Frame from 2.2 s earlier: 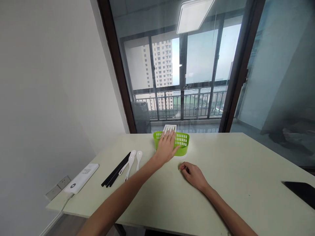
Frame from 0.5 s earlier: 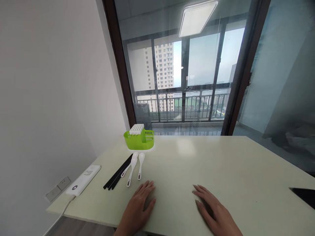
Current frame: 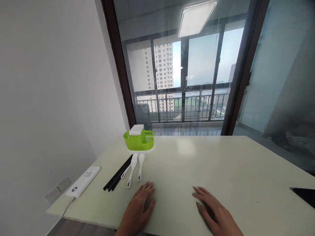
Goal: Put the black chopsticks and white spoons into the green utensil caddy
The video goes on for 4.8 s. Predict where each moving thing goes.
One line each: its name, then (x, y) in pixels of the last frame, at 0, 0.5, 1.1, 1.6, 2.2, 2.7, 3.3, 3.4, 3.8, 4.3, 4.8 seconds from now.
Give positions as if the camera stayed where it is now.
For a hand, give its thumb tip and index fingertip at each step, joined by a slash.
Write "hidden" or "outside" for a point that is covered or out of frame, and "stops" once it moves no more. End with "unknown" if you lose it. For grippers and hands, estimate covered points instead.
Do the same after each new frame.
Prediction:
bunch of black chopsticks: (118, 174) (118, 174) (118, 174) (118, 174) (120, 173) (120, 169) (115, 162) (113, 161) (152, 169) (166, 172) (169, 172)
left hand: (153, 201)/(158, 187) (154, 201)/(158, 188) (154, 200)/(158, 188) (154, 201)/(159, 189) (118, 180)/(109, 170) (113, 177)/(113, 176) (106, 175)/(108, 173) (110, 173)/(110, 172) (151, 175)/(152, 179) (158, 183)/(162, 180) (168, 183)/(167, 179)
right hand: (199, 206)/(192, 195) (200, 207)/(194, 197) (201, 204)/(194, 196) (201, 205)/(195, 197) (201, 207)/(195, 198) (201, 206)/(195, 199) (201, 207)/(196, 199) (201, 206)/(195, 199) (187, 196)/(183, 183) (171, 173)/(171, 161) (175, 177)/(169, 165)

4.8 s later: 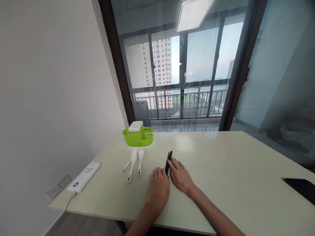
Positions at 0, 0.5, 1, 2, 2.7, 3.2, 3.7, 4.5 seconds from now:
green utensil caddy: (138, 136) (138, 136) (138, 136) (138, 136) (138, 136) (138, 136) (138, 136) (149, 136)
bunch of black chopsticks: (168, 167) (167, 175) stops
bunch of white spoons: (134, 163) (135, 159) (137, 158) (137, 159) (157, 156) (190, 158) (191, 166) (192, 176)
left hand: (167, 177)/(166, 174) (141, 166)/(135, 159) (140, 166)/(136, 160) (138, 163)/(133, 163) (156, 160)/(159, 161) (191, 171)/(193, 161) (157, 143)/(156, 138) (150, 124)/(150, 124)
right hand: (174, 172)/(168, 161) (174, 172)/(167, 161) (176, 171)/(171, 160) (175, 171)/(170, 159) (174, 163)/(173, 155) (187, 154)/(190, 149) unknown

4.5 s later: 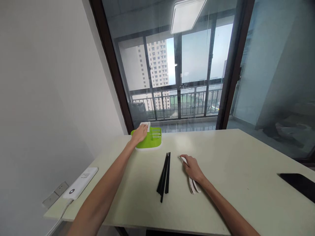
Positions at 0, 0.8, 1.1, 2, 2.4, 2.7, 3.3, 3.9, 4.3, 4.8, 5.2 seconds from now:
green utensil caddy: (147, 138) (179, 140) stops
left hand: (147, 126)/(147, 126) (183, 130)/(183, 127) (175, 131)/(176, 126) (151, 156)/(153, 159) (152, 158)/(153, 160) (153, 158)/(153, 161) (153, 159)/(153, 161) (153, 159)/(153, 162) (153, 160)/(153, 162) (152, 162)/(152, 163) (152, 162)/(152, 164)
right hand: (185, 162)/(180, 157) (185, 165)/(179, 155) (185, 165)/(179, 157) (198, 153)/(195, 154) (201, 152)/(201, 151) (210, 153)/(209, 159) (206, 156)/(208, 164) (204, 155)/(204, 160) (203, 157)/(203, 157) (203, 156)/(203, 158) (206, 156)/(207, 163)

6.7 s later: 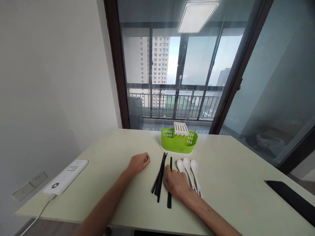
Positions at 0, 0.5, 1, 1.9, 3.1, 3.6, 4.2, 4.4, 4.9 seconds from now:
pair of black chopsticks: (170, 182) (170, 183) (171, 167) (165, 173) (164, 146) (160, 145) (155, 145) stops
left hand: (148, 159)/(148, 161) (148, 159)/(148, 160) (154, 161)/(154, 163) (154, 158)/(154, 161) (166, 164)/(167, 169) (162, 162)/(162, 166) (156, 156)/(158, 157) stops
right hand: (170, 180)/(168, 171) (170, 179)/(169, 170) (172, 164)/(169, 159) (164, 168)/(163, 167) (162, 149)/(162, 145) (158, 146)/(158, 144) (154, 134)/(153, 135) (151, 135)/(151, 135) (152, 128)/(155, 132)

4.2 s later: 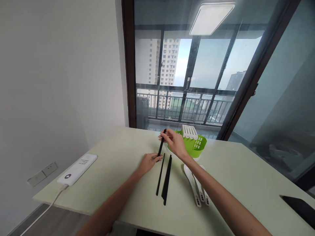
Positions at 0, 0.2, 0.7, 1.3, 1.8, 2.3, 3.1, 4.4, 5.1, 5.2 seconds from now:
pair of black chopsticks: (161, 145) (160, 145) (160, 146) (159, 143) (180, 117) (179, 130) stops
pair of black chopsticks: hidden hidden hidden hidden hidden hidden (167, 177) hidden (170, 151) (169, 145)
left hand: (162, 157)/(163, 158) (161, 158)/(162, 158) (162, 158)/(163, 158) (163, 157)/(165, 159) (159, 152)/(158, 150) (158, 153)/(158, 154) (157, 153)/(157, 154) (158, 152)/(157, 157) (161, 154)/(162, 160) (161, 154)/(164, 161)
right hand: (162, 134)/(161, 135) (160, 135)/(159, 135) (162, 128)/(163, 132) (159, 131)/(162, 133) (184, 104)/(187, 106) (180, 120)/(182, 118) (167, 164)/(168, 158) unknown

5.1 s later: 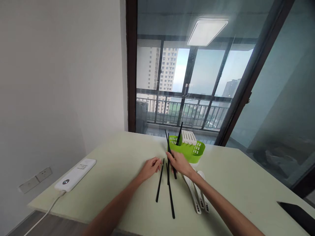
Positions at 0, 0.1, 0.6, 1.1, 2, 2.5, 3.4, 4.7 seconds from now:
pair of black chopsticks: (170, 156) (169, 150) (164, 145) (162, 148) (160, 149) (161, 149) (177, 122) (180, 135)
left hand: (161, 159)/(162, 166) (161, 159)/(164, 166) (162, 160)/(164, 163) (159, 160)/(159, 162) (159, 161)/(159, 160) (159, 164)/(159, 163) (161, 167)/(156, 153) (158, 161)/(157, 159)
right hand: (167, 153)/(167, 160) (166, 149)/(167, 157) (162, 145)/(163, 152) (162, 142)/(164, 148) (161, 138)/(164, 143) (162, 139)/(164, 144) (187, 109)/(187, 113) (163, 167)/(165, 163)

